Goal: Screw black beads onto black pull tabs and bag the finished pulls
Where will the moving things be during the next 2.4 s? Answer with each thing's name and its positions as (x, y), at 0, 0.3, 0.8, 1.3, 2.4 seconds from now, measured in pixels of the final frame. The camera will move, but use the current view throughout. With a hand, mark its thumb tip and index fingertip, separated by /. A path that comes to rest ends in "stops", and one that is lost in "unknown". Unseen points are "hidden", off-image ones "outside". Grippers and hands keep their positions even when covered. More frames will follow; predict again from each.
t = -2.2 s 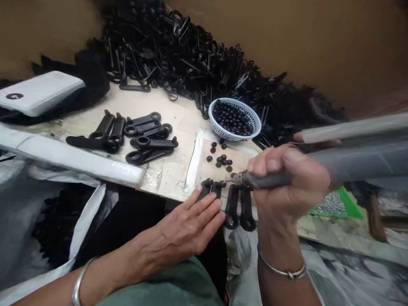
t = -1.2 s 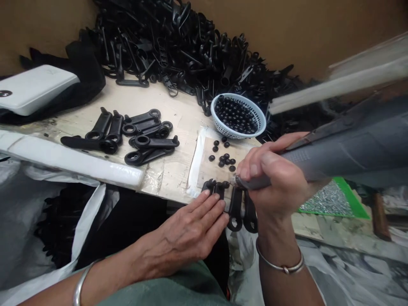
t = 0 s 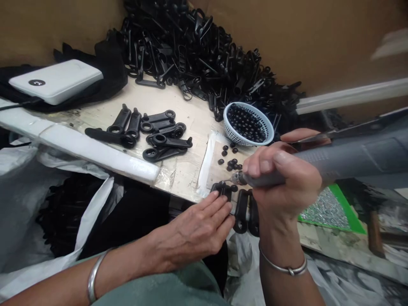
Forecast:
gray electric screwdriver: (331, 162) (329, 169) (326, 170) (320, 167) (317, 165)
right hand: (275, 152)/(294, 141) (277, 156)/(299, 143) (268, 160)/(280, 150) (274, 154)/(292, 140) (272, 158)/(290, 141)

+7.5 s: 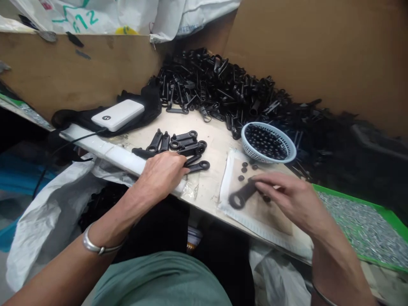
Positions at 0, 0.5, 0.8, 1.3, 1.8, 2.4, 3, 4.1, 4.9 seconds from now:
black pull tab: (243, 195) (240, 206) (249, 206) (249, 206) (249, 206) (249, 206) hidden (243, 197) (240, 208)
black pull tab: (193, 158) (209, 167) (241, 194) (264, 217) (253, 214) (256, 216) (255, 212) stops
black pull tab: (196, 167) (196, 167) (196, 167) (196, 167) (198, 167) (229, 183) (279, 212) hidden (281, 217)
left hand: (186, 167)/(182, 167) (201, 173)/(202, 169) (230, 198)/(232, 201) (256, 240)/(260, 226) (192, 169)/(194, 172) (217, 185)/(227, 180) (252, 214)/(263, 203) (251, 223)/(248, 209) (192, 152)/(191, 146)
right hand: (257, 183)/(251, 180) (251, 189)/(242, 183) (270, 202)/(261, 189) (272, 202)/(262, 193) (260, 195)/(248, 190) (264, 198)/(255, 192) (294, 228)/(294, 213) unknown

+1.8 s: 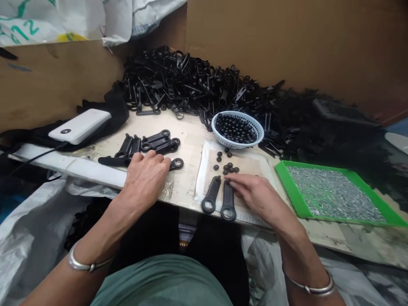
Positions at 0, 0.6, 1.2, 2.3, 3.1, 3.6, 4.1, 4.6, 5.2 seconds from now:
black pull tab: (211, 195) (211, 195) hidden (215, 187) (214, 198) stops
black pull tab: (171, 166) (198, 175) (247, 194) hidden (250, 198) stops
black pull tab: (166, 148) (166, 148) (166, 148) (166, 148) (167, 150) (282, 223) (275, 204) (272, 206) (271, 204)
left hand: (164, 169)/(167, 171) (186, 180)/(196, 173) (220, 201)/(229, 188) (221, 210)/(220, 197) (162, 152)/(163, 146) (253, 204)/(265, 204) (257, 222)/(261, 219) (258, 232)/(265, 223) (269, 237)/(279, 229)
right hand: (232, 181)/(222, 179) (235, 184)/(227, 179) (261, 206)/(260, 192) unknown

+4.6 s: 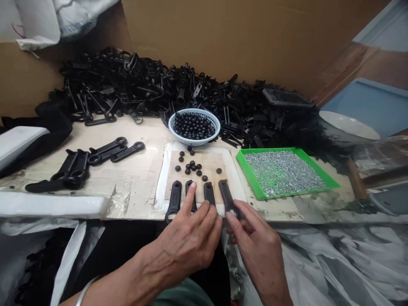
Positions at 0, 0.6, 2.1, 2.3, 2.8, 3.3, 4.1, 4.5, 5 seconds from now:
black pull tab: (228, 199) (225, 197) (224, 193) (223, 193) (222, 193) (221, 208) stops
small black bead: (219, 171) (219, 171) (226, 182) (225, 182) (225, 183) hidden hidden hidden hidden
small black bead: (205, 178) (205, 178) (205, 178) (205, 178) (205, 178) (204, 179) (209, 186) stops
left hand: (214, 228)/(221, 218) (224, 232)/(232, 220) (231, 224)/(231, 220) (230, 225)/(231, 220) (229, 225)/(230, 222) (215, 227)/(215, 213) (213, 223)/(217, 212) stops
right hand: (231, 212)/(233, 202) (230, 173)/(225, 168) (227, 183)/(224, 185) (227, 184)/(226, 190) (225, 185)/(221, 180) (202, 177)/(206, 179) (212, 186)/(211, 182) (206, 187)/(206, 189) (218, 186)/(214, 180)

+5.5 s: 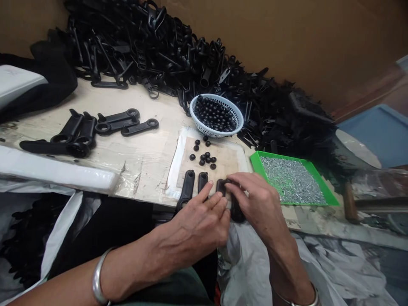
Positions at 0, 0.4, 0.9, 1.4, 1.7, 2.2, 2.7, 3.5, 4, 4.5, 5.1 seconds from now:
black pull tab: (221, 189) (221, 189) (221, 188) (219, 189) (219, 189) (217, 202) stops
small black bead: hidden hidden hidden (212, 167) (212, 167) (212, 167) (219, 166) (235, 171) (227, 171) (205, 176) (204, 176)
left hand: (223, 217)/(228, 208) (225, 219)/(228, 208) (225, 220)/(229, 207) (222, 218)/(227, 208) (224, 219)/(228, 208) (223, 220)/(223, 213) (204, 213)/(212, 206) stops
right hand: (230, 183)/(226, 180) (229, 182)/(225, 182) (228, 184)/(229, 192) (235, 185)/(229, 175) (227, 181)/(223, 185) (221, 169)/(219, 169) (219, 169)/(218, 163) (239, 168)/(234, 166) (225, 177)/(225, 167) (208, 178)/(205, 170) (208, 178)/(206, 180)

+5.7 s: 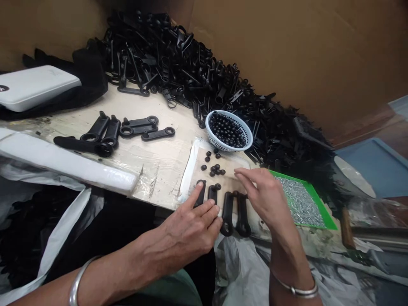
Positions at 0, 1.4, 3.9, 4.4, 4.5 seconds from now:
black pull tab: (212, 196) (212, 205) stops
small black bead: (222, 172) (208, 184) stops
left hand: (213, 224)/(219, 221) (198, 221)/(206, 214) (236, 243)/(242, 238) (253, 257)/(258, 258) (257, 256)/(255, 255)
right hand: (234, 177)/(230, 171) (211, 188)/(206, 184) (284, 209)/(280, 213) (290, 207)/(285, 209) unknown

